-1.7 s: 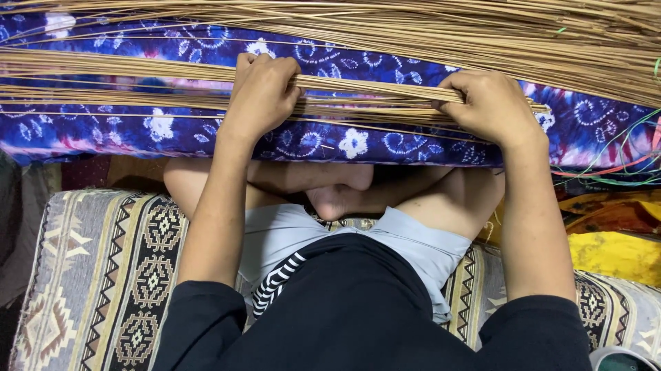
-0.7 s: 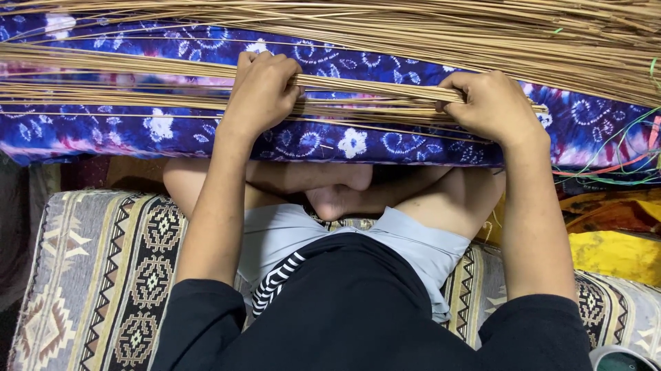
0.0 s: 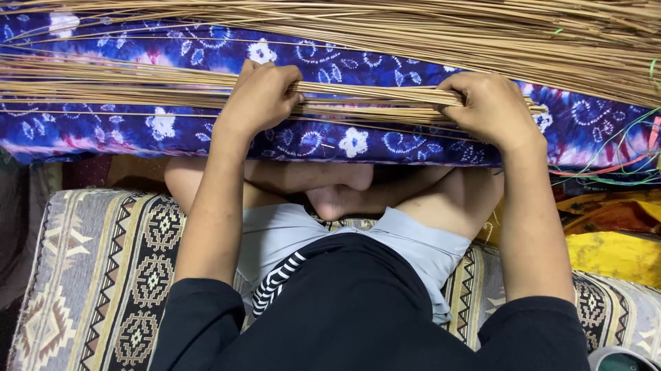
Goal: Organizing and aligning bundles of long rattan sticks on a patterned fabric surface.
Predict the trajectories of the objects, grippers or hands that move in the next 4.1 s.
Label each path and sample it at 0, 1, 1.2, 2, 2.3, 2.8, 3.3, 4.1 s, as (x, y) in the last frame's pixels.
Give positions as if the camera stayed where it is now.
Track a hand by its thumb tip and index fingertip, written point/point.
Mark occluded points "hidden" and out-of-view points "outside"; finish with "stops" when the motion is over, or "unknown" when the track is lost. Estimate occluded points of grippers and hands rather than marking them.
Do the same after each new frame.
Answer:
left hand: (301, 99)/(293, 98) (298, 94)/(296, 85) (298, 94)/(298, 83) (295, 98)/(289, 101) (294, 94)/(294, 94) stops
right hand: (454, 109)/(442, 86) (446, 107)/(443, 98) (445, 108)/(444, 91) (443, 111)/(436, 93) (445, 110)/(435, 93) (440, 112)/(437, 100) (438, 109)/(435, 99) (446, 108)/(436, 93)

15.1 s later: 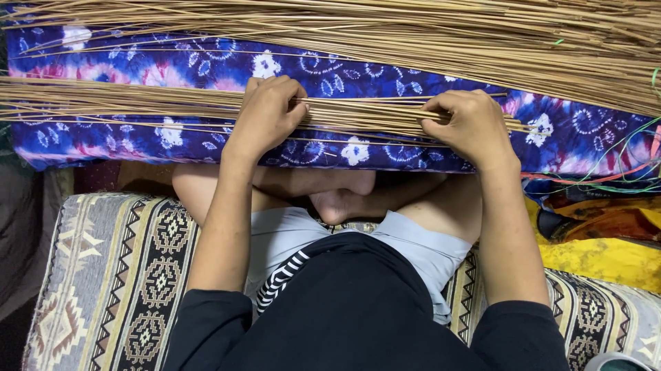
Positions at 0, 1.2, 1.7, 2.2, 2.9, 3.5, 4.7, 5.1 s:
small bundle of rattan sticks: (262, 108) (262, 108) (262, 108) (261, 109) (262, 110) (263, 112) (267, 121) (262, 119)
left hand: (304, 109)/(302, 107) (302, 106)/(302, 101) (303, 103)/(304, 103) (305, 100)/(302, 104) (305, 102)/(304, 99) (311, 109)/(306, 86) (326, 132)/(287, 119) (296, 117)/(278, 117)
right hand: (426, 120)/(429, 111) (429, 117)/(426, 108) (428, 115)/(426, 110) (422, 113)/(423, 107) (424, 113)/(422, 107) (407, 127)/(414, 86) (395, 148)/(409, 128) (396, 140)/(410, 127)

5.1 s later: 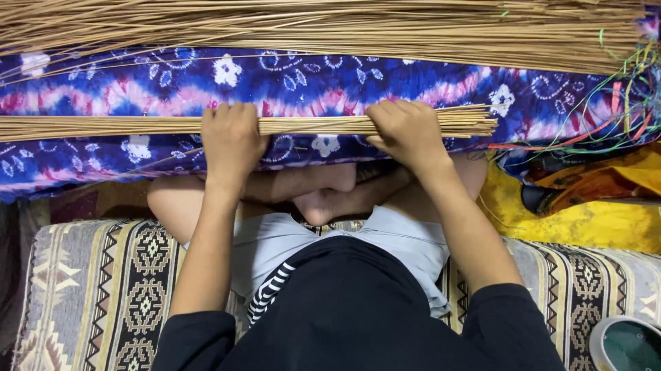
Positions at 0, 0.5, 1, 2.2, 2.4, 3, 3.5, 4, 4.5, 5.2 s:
small bundle of rattan sticks: (232, 126) (208, 128) (206, 133) (204, 134) (204, 133) (202, 133) (197, 127) stops
left hand: (268, 121)/(249, 123) (233, 111)/(222, 129) (258, 117)/(250, 131) (237, 112)/(228, 133) (238, 112)/(227, 134) (238, 114)/(232, 129) (235, 111)/(228, 126) (240, 118)/(235, 128) (243, 122)/(237, 124) (238, 122)/(236, 124)
right hand: (367, 132)/(378, 118) (522, 75)/(469, 63) (448, 86)/(416, 73) (497, 72)/(456, 59) (507, 68)/(449, 44) (467, 79)/(432, 70) (382, 127)/(378, 116) (380, 113)/(377, 107) (377, 115)/(380, 117) (372, 114)/(377, 115)

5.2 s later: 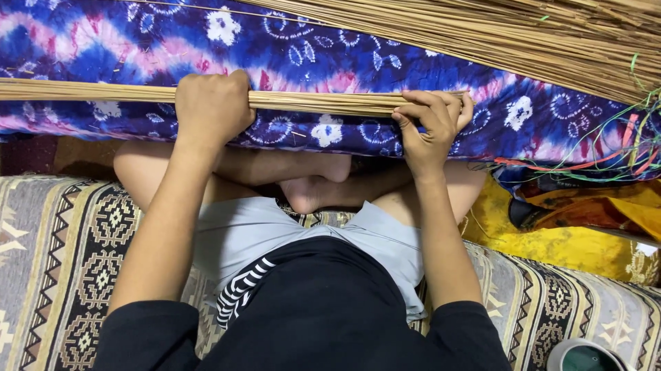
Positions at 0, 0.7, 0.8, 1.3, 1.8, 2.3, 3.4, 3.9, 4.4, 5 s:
small bundle of rattan sticks: (186, 96) (191, 91) (192, 91) (190, 92) (189, 100) (190, 103) (190, 104) (189, 107) (186, 101) (165, 95)
left hand: (232, 94)/(230, 97) (235, 91)/(232, 90) (235, 91)/(231, 89) (266, 113)/(235, 97) (280, 100)/(238, 96) (284, 100)/(239, 98) (284, 99)/(241, 100) (290, 109)/(244, 109) (294, 115)/(243, 103) (235, 85)/(222, 101)
right hand: (389, 109)/(394, 110) (408, 116)/(409, 120) (394, 110)/(408, 103) (397, 102)/(400, 99) (377, 115)/(395, 111) (386, 106)/(393, 110) (398, 131)/(399, 144) (407, 123)/(415, 79) (448, 114)/(458, 118) (503, 127)/(486, 58)

